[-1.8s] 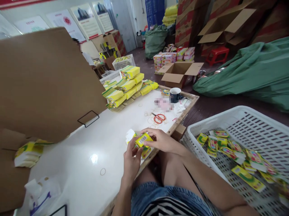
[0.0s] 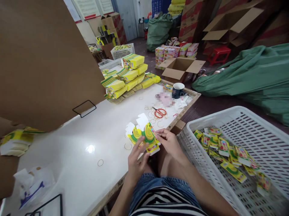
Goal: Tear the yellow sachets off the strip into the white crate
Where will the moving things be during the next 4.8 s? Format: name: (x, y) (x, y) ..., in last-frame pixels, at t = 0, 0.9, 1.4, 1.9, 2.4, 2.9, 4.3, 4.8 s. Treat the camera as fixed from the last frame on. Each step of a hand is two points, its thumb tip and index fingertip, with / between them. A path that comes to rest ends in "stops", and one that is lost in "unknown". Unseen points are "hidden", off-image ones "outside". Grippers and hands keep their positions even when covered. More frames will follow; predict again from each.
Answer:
yellow-green paper packet: (149, 137) (149, 147) (150, 144) (155, 152) (153, 146) (159, 148) hidden hidden
yellow-green paper packet: (134, 134) (134, 134) (134, 134) (134, 134) (134, 134) (134, 134) (154, 147) (155, 150)
left hand: (148, 152)/(148, 143) (143, 140)/(145, 139) (147, 146)/(140, 133) (151, 148)/(147, 136) (152, 147)/(149, 134) (157, 146)/(152, 136) (149, 143)/(149, 140) (152, 150)/(147, 137)
right hand: (155, 135)/(155, 135) (150, 142)/(150, 143) unknown

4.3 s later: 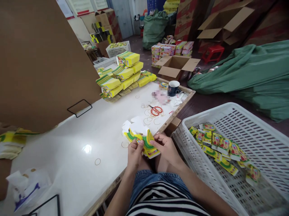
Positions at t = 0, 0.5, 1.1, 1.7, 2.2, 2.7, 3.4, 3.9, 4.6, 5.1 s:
yellow-green paper packet: (149, 144) (150, 147) (150, 145) (150, 143) (198, 120) hidden hidden hidden hidden hidden
yellow-green paper packet: (130, 133) (130, 133) (130, 133) (130, 133) (134, 134) (144, 133) (147, 145) (149, 147) (150, 145) (149, 143)
left hand: (145, 140)/(145, 138) (148, 147)/(143, 135) (150, 146)/(146, 136) (150, 144)/(145, 133) (145, 144)/(140, 132) (148, 151)/(151, 146) (142, 140)/(144, 140) (147, 147)/(141, 135) (149, 144)/(144, 134) (149, 144)/(144, 133)
right hand: (150, 141)/(151, 142) (152, 141)/(148, 133) (155, 133)/(152, 132) (153, 140)/(150, 131) (186, 124)/(188, 118) unknown

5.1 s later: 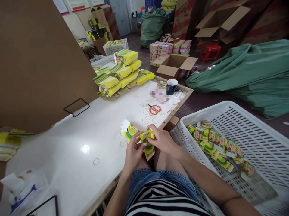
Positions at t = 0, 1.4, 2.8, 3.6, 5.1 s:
yellow-green paper packet: (129, 131) (147, 144) (157, 153) (153, 144) (218, 136)
left hand: (148, 143)/(143, 133) (142, 144)/(145, 135) (152, 150)/(146, 134) (153, 144)/(149, 133) (138, 144)/(140, 141)
right hand: (149, 138)/(147, 130) (153, 139)/(153, 138) (156, 137)/(153, 136) (154, 140)/(151, 132) (149, 133)/(148, 137)

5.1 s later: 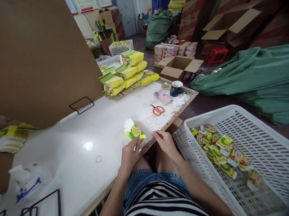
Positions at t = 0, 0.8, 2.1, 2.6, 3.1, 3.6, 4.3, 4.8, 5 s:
yellow-green paper packet: (134, 132) (151, 146) (156, 148) (156, 146) (156, 147) (250, 136) (237, 154) stops
yellow-green paper packet: hidden (134, 132) (134, 132) (134, 132) (134, 132) (136, 133) (159, 135) (158, 147) (157, 144)
left hand: (141, 143)/(143, 141) (146, 141)/(149, 137) (153, 147)/(150, 135) (154, 147)/(154, 135) (156, 145)/(153, 136) (143, 143)/(141, 135) (161, 156)/(168, 150) (155, 149)/(159, 140) (155, 142)/(156, 138)
right hand: (153, 133)/(151, 137) (152, 142)/(151, 139) (165, 133)/(160, 130) (159, 142)/(155, 135) (160, 139)/(156, 134) (193, 128)/(194, 122) (167, 138)/(165, 138) (161, 145)/(159, 143) (160, 146)/(158, 144)

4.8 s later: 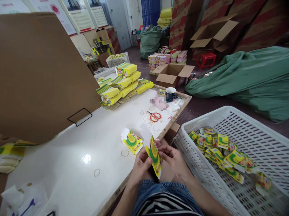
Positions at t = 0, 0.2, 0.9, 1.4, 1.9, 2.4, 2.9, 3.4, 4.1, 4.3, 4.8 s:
yellow-green paper packet: (154, 156) (154, 153) (158, 160) (162, 166) (159, 159) (158, 157) (167, 160) hidden hidden hidden hidden
left hand: (151, 158)/(156, 148) (152, 151)/(153, 146) (155, 161)/(151, 147) (158, 164)/(154, 144) (158, 161)/(158, 146) (158, 158)/(156, 144) (161, 155)/(162, 146) (139, 151)/(139, 142) (135, 153)/(138, 147) (134, 153)/(138, 149) (133, 149)/(138, 146)
right hand: (158, 153)/(157, 152) (157, 155)/(156, 153) (162, 154)/(156, 144) (163, 146)/(160, 143) (161, 154)/(156, 145) (161, 153)/(156, 143) (167, 147)/(166, 147) (191, 134)/(188, 133) (148, 151)/(145, 154) (147, 151)/(145, 157) (148, 142)/(146, 146)

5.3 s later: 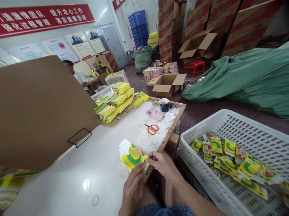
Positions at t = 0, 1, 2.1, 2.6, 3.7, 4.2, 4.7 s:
yellow-green paper packet: (134, 157) (136, 160) (141, 158) (140, 169) (146, 165) (154, 181) (155, 179)
left hand: (142, 179)/(148, 173) (129, 164)/(132, 162) (125, 165)/(126, 172) (130, 168)/(132, 159) (144, 167)/(134, 152) (148, 182)/(145, 164) (151, 180)/(143, 158)
right hand: (143, 161)/(147, 163) (143, 166)/(145, 168) (145, 159)/(145, 162) (144, 166)/(144, 161) (150, 164)/(148, 154) (154, 170)/(149, 163) (157, 161)/(154, 152)

